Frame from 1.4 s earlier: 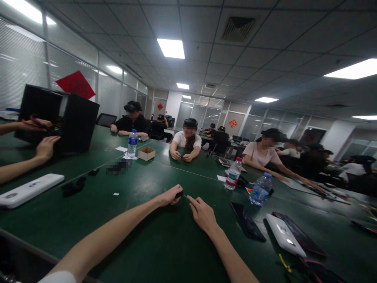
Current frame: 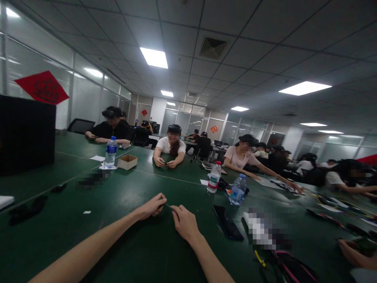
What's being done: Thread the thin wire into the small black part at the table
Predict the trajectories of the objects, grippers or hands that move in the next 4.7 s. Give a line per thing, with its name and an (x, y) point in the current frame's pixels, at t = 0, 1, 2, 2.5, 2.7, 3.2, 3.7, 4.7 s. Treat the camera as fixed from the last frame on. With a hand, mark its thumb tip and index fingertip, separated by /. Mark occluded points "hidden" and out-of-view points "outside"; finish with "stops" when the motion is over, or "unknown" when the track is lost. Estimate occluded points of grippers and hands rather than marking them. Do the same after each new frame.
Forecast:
right hand: (174, 211)/(171, 206) (172, 210)/(172, 206) (174, 208)/(173, 209) (174, 208)/(173, 209) (173, 208)/(173, 209) (173, 208)/(173, 209) (172, 209)/(171, 205) (165, 209)/(168, 213)

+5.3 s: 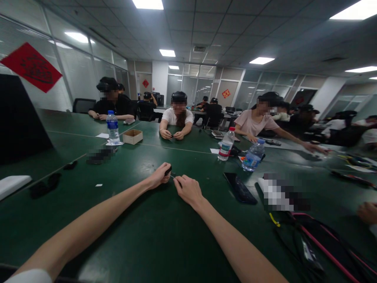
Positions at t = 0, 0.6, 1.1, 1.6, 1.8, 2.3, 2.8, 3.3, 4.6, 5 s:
small black plastic part: (168, 171) (168, 171) (165, 166) (166, 165) (166, 165) (168, 165) (167, 165) (164, 163) hidden hidden
right hand: (175, 180)/(176, 181) (175, 180)/(177, 183) (176, 180)/(178, 182) (176, 181)/(175, 180) (175, 181)/(174, 180) (176, 177)/(177, 179) (176, 178)/(176, 177) (175, 179)/(174, 175) (175, 182)/(180, 187) (175, 183)/(178, 188)

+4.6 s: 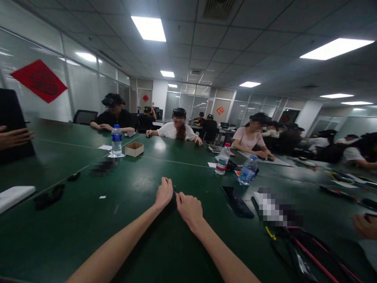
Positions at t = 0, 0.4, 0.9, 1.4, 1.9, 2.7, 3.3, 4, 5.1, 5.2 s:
left hand: (170, 178)/(170, 181) (170, 178)/(170, 182) (169, 177)/(168, 181) (170, 179)/(168, 183) (170, 180)/(167, 184) (172, 180)/(169, 184) (174, 181)/(171, 185) (177, 184)/(173, 187) (173, 180)/(170, 184) (173, 180)/(170, 184)
right hand: (178, 194)/(181, 199) (178, 195)/(180, 200) (179, 191)/(181, 197) (180, 192)/(181, 196) (178, 195)/(178, 190) (179, 196)/(178, 191) (179, 195)/(179, 191) (180, 194)/(183, 198) (176, 196)/(177, 199) (176, 196)/(177, 198)

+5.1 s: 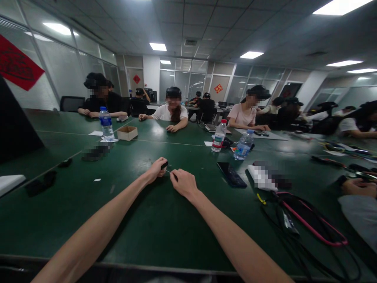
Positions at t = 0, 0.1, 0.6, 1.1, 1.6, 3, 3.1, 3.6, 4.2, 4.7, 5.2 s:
small black plastic part: (164, 165) (164, 164) (164, 165) (164, 164) (164, 164) (165, 166) (165, 166) (165, 167) (165, 166) (164, 167) (173, 162)
thin metal tool with black handle: (173, 174) (172, 172) (172, 172) (173, 173) (170, 172) (173, 173) (173, 173) (170, 173) (171, 171) (189, 166) (200, 164)
left hand: (168, 159)/(165, 163) (168, 159)/(165, 163) (168, 158)/(165, 162) (167, 159)/(165, 162) (167, 159)/(165, 162) (168, 158)/(166, 163) (168, 158)/(166, 163) (167, 159)/(165, 161) (166, 159)/(164, 162) (166, 158)/(163, 163) (175, 154)/(174, 159)
right hand: (171, 173)/(173, 176) (171, 173)/(173, 176) (171, 173)/(171, 174) (172, 173)/(172, 173) (170, 177)/(169, 172) (174, 176)/(172, 173) (174, 176)/(172, 174) (172, 176)/(172, 176) (176, 175)/(176, 176) (191, 169)/(190, 171) (200, 166)/(196, 169)

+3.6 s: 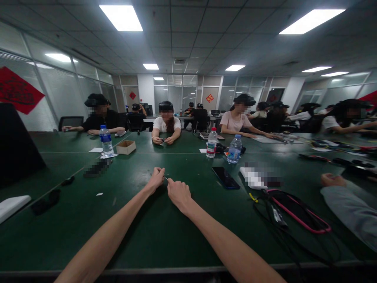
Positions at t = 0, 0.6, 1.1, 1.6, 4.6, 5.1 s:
small black plastic part: (163, 175) (163, 174) (162, 176) (170, 171) hidden hidden
thin metal tool with black handle: (168, 181) (169, 179) (185, 172) (194, 170) (189, 173) (189, 174)
left hand: (164, 168)/(162, 170) (164, 168)/(162, 171) (163, 167)/(161, 172) (172, 163)/(171, 167) unknown
right hand: (169, 183)/(170, 184) (173, 182)/(173, 183) (186, 175)/(187, 177) (195, 171)/(192, 175) (188, 175)/(189, 177) (188, 175)/(189, 177)

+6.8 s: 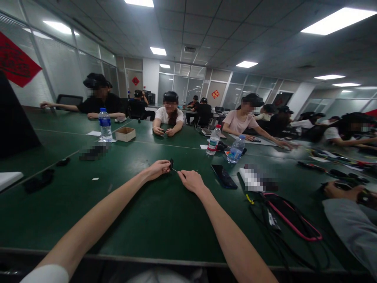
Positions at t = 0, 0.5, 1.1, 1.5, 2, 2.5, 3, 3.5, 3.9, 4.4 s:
thin metal tool with black handle: (179, 173) (180, 171) (179, 174) (178, 172) (181, 169) (180, 173) (179, 173) (186, 165) (178, 173) (182, 167)

